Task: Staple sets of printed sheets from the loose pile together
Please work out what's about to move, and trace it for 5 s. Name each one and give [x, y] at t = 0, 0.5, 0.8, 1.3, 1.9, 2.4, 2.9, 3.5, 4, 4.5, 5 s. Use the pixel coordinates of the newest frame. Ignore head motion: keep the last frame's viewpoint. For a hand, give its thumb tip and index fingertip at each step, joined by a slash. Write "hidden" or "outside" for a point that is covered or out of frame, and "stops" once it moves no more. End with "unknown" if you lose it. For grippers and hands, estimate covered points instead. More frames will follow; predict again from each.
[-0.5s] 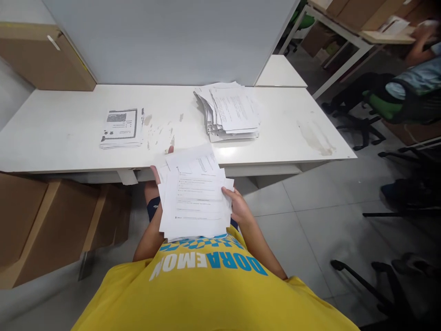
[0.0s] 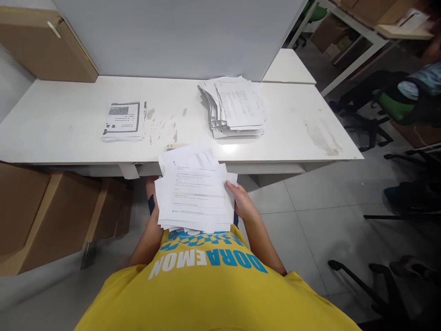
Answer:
set of printed sheets: [196, 191] [199, 185] [201, 178] [206, 172] [210, 186] [202, 185] [206, 190] [210, 194] [211, 188] [190, 167] [195, 193]
right hand: [226, 181]/[221, 182] [233, 178]/[230, 176] [240, 183]/[236, 179] [236, 182]/[236, 177] [225, 162]/[220, 163] [219, 169]/[216, 166] [226, 169]/[223, 165] [233, 140]/[219, 142] [239, 141]/[220, 141] [218, 174]/[210, 168] [210, 190]/[201, 182]

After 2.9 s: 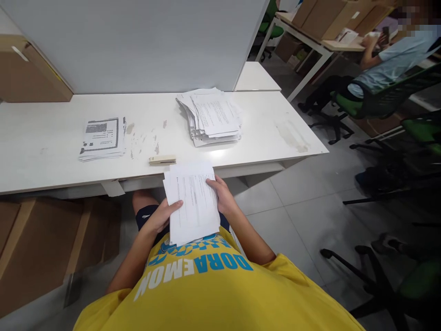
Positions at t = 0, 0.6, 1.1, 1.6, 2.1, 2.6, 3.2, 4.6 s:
set of printed sheets: [192, 201] [197, 204] [197, 199] [172, 181] [179, 206] [179, 206] [194, 192] [203, 167]
left hand: [183, 200]/[185, 194] [176, 194]/[185, 192] [182, 195]/[180, 187] [141, 169]/[157, 154] [138, 175]/[162, 169] [144, 176]/[162, 166] [180, 186]/[185, 171] [170, 159]/[170, 154]
right hand: [208, 178]/[206, 174] [212, 150]/[200, 153] [218, 150]/[200, 151] [200, 185]/[193, 179] [194, 201]/[186, 193] [193, 200]/[191, 192] [208, 188]/[203, 183] [203, 172]/[206, 165]

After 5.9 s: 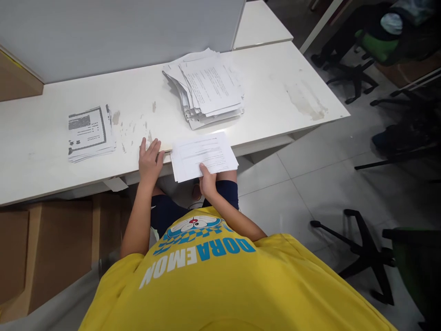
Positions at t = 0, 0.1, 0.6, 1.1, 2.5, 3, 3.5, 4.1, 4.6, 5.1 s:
set of printed sheets: [203, 156] [203, 157] [202, 159] [199, 161] hidden [86, 130] stops
thin set of printed sheets: hidden hidden hidden hidden [222, 67] [222, 67] [222, 67] [216, 74] [219, 76] [216, 103]
left hand: [163, 151]/[162, 143] [163, 152]/[163, 143] [163, 153]/[162, 145] [152, 149]/[155, 142] unknown
right hand: [201, 164]/[208, 153] [201, 164]/[209, 153] [201, 165]/[208, 154] [204, 170]/[201, 159] [212, 171]/[203, 166] [208, 166]/[203, 164] [219, 128]/[218, 119] [215, 110]/[211, 104] [224, 116]/[217, 107] [213, 139]/[205, 132]

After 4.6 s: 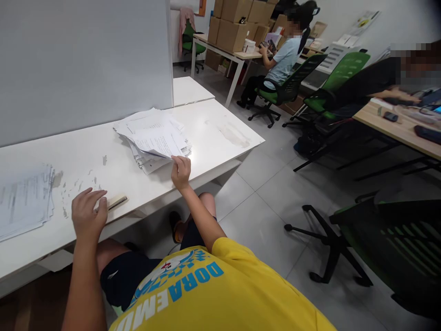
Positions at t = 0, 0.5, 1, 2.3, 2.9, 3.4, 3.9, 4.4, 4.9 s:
thin set of printed sheets: [157, 139] [158, 159] [162, 169] [152, 202] [132, 203] [103, 213] [111, 242] [113, 255] [127, 247]
printed sheet with dense text: hidden hidden hidden hidden [159, 190] [175, 183] [174, 136] stops
left hand: [109, 197]/[109, 191] [152, 170]/[150, 160] [153, 186]/[149, 178] [150, 205]/[149, 198] [129, 202]/[132, 195] [122, 215]/[122, 209] [109, 239]/[111, 230] [116, 247]/[121, 231] [124, 228]/[128, 217]
right hand: [175, 162]/[168, 156] [170, 184]/[160, 179] [188, 166]/[180, 163] [175, 187]/[173, 182] [174, 184]/[172, 183] [181, 180]/[181, 177] [175, 131]/[181, 117] [148, 231]/[144, 215] [161, 234]/[159, 230]

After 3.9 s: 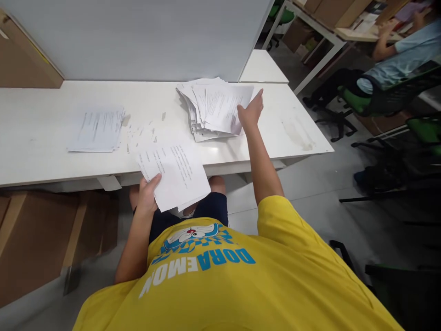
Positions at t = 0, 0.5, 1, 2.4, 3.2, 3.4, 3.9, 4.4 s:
cream stapler: [159, 153] [159, 153] [159, 153] [168, 155] stops
thin set of printed sheets: [174, 175] [176, 186] [184, 186] [214, 158] [209, 157] [206, 159] [205, 161] [203, 162]
left hand: [162, 175]/[160, 170] [162, 184]/[165, 175] [171, 173]/[173, 167] [169, 157]/[169, 153] stops
right hand: [240, 100]/[252, 85] [192, 183]/[188, 170] [198, 191]/[195, 188] [206, 169]/[206, 165] [199, 168]/[196, 168] [200, 169]/[196, 170] [201, 169]/[198, 169] [198, 170]/[194, 171]

